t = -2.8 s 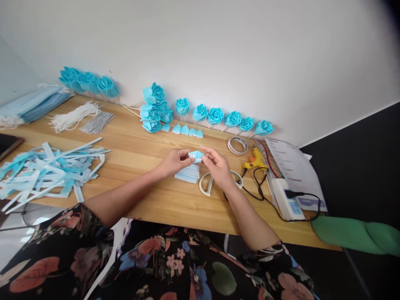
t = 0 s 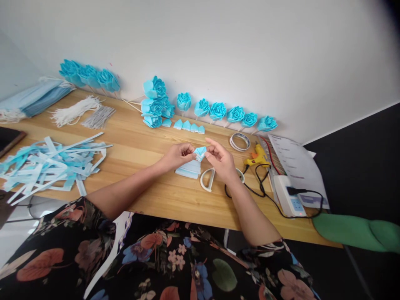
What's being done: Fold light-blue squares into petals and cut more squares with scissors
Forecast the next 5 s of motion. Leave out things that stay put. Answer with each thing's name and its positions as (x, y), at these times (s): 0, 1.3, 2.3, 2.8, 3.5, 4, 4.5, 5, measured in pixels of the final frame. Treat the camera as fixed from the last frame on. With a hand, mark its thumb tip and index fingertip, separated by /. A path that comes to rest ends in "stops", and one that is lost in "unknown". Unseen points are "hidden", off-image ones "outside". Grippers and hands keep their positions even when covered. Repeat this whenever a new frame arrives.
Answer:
light-blue folded petal: (200, 153) (201, 151) (201, 154) (201, 155) (211, 134) stops
left hand: (199, 156)/(194, 156) (198, 155)/(194, 157) (197, 155)/(193, 158) (196, 152)/(193, 157) (192, 148)/(193, 148) (191, 148)/(192, 147) (191, 146)/(190, 151) (193, 159)/(195, 161)
right hand: (204, 154)/(204, 139) (201, 156)/(200, 141) (204, 154)/(203, 141) (203, 158)/(200, 146) (214, 133)/(211, 129) (214, 129)/(211, 126) (210, 150)/(211, 153) (230, 168)/(228, 169)

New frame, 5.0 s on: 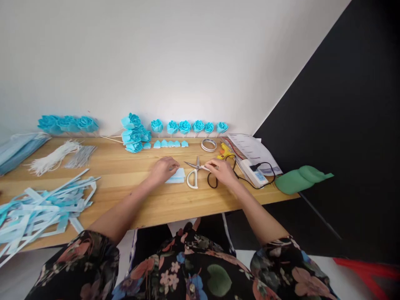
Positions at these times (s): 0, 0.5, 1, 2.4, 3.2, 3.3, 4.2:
thin white tape roll: (209, 144) (208, 143) (196, 144) (171, 145) (173, 148) (172, 147) (166, 146)
white-handled scissors: (198, 169) (198, 169) (198, 169) (198, 169) (197, 169) (199, 170) (191, 154)
left hand: (176, 167)/(179, 168) (177, 170)/(178, 172) (176, 158)/(180, 149) (165, 148)/(170, 147) (168, 150)/(174, 148) (167, 149)/(173, 148) (160, 143)/(169, 149)
right hand: (206, 165)/(205, 167) (211, 148)/(208, 150) (202, 148)/(200, 151) (196, 179)/(200, 166) (197, 177)/(199, 164) (200, 174)/(202, 162) (193, 153)/(179, 157)

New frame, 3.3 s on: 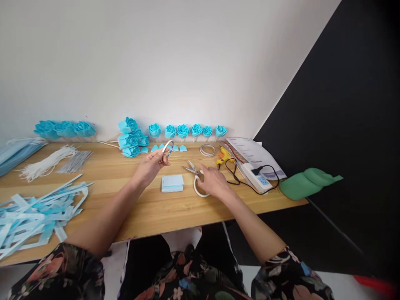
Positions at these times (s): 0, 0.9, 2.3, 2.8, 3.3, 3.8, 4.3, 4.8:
thin white tape roll: (168, 150) (161, 148) (173, 155) (176, 158) (177, 156) (168, 152) (167, 153) (172, 156)
white-handled scissors: (198, 174) (187, 156) (180, 169) (178, 168) (181, 166) (179, 169) stops
left hand: (163, 152)/(169, 151) (155, 146)/(164, 152) (166, 157)/(173, 165) (172, 165)/(173, 171) (171, 164)/(178, 163) (163, 154)/(166, 162) (158, 149)/(168, 159) (166, 157)/(161, 173)
right hand: (199, 179)/(200, 166) (189, 154)/(174, 160) (184, 168)/(172, 175) (184, 169)/(170, 176) (186, 165)/(174, 175) (184, 171)/(170, 176) stops

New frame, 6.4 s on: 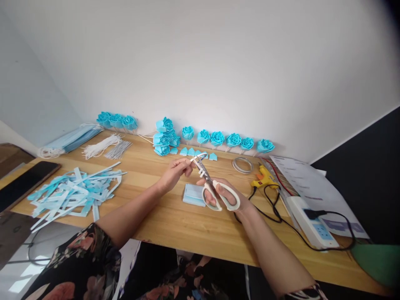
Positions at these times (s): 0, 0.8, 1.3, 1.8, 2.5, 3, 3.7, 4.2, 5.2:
thin white tape roll: (199, 161) (197, 162) (198, 163) (200, 165) (203, 167) (206, 167) (195, 158) (198, 163) (200, 164)

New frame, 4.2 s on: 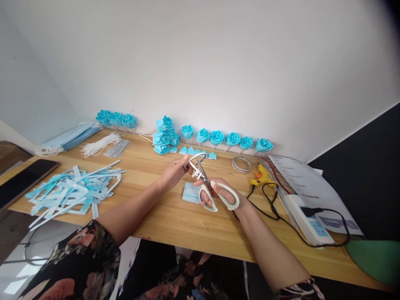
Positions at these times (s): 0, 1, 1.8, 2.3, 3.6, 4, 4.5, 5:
white-handled scissors: (207, 182) (207, 182) (208, 181) (208, 180) (203, 191) (214, 173) (209, 175) (208, 176)
left hand: (188, 155)/(193, 169) (192, 160)/(195, 173) (196, 168)/(197, 177) (197, 168)/(197, 177) (191, 157)/(195, 162) (194, 161)/(190, 159) (203, 169)/(199, 172) (201, 167)/(199, 172)
right hand: (215, 185)/(196, 185) (215, 183)/(196, 186) (214, 183)/(196, 183) (213, 181)/(196, 182) (211, 203)/(191, 193) (217, 181)/(203, 171) (203, 185)/(200, 169) (203, 186)/(198, 172)

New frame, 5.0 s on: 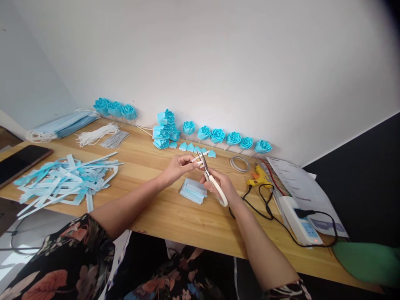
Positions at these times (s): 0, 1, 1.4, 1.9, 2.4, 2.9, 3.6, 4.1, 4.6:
thin white tape roll: (199, 159) (200, 158) (202, 160) (198, 153) (198, 154) (203, 156) (204, 159) (202, 163) (209, 165)
white-handled scissors: (208, 173) (209, 180) (207, 183) (209, 182) (208, 179) (210, 178) (209, 178) (216, 174) (235, 162)
left hand: (202, 164)/(199, 169) (194, 155)/(195, 166) (195, 160)/(196, 169) (189, 150)/(194, 161) (193, 155)/(189, 163) (195, 160)/(195, 169) (198, 167)/(196, 174) (200, 171)/(195, 178) (203, 177)/(200, 184)
right hand: (202, 183)/(198, 169) (220, 188)/(197, 181) (217, 192)/(195, 186) (218, 188)/(196, 183) (215, 184)/(197, 181) (216, 183)/(197, 180) (212, 183)/(197, 179) (220, 179)/(202, 174) (229, 163)/(227, 155)

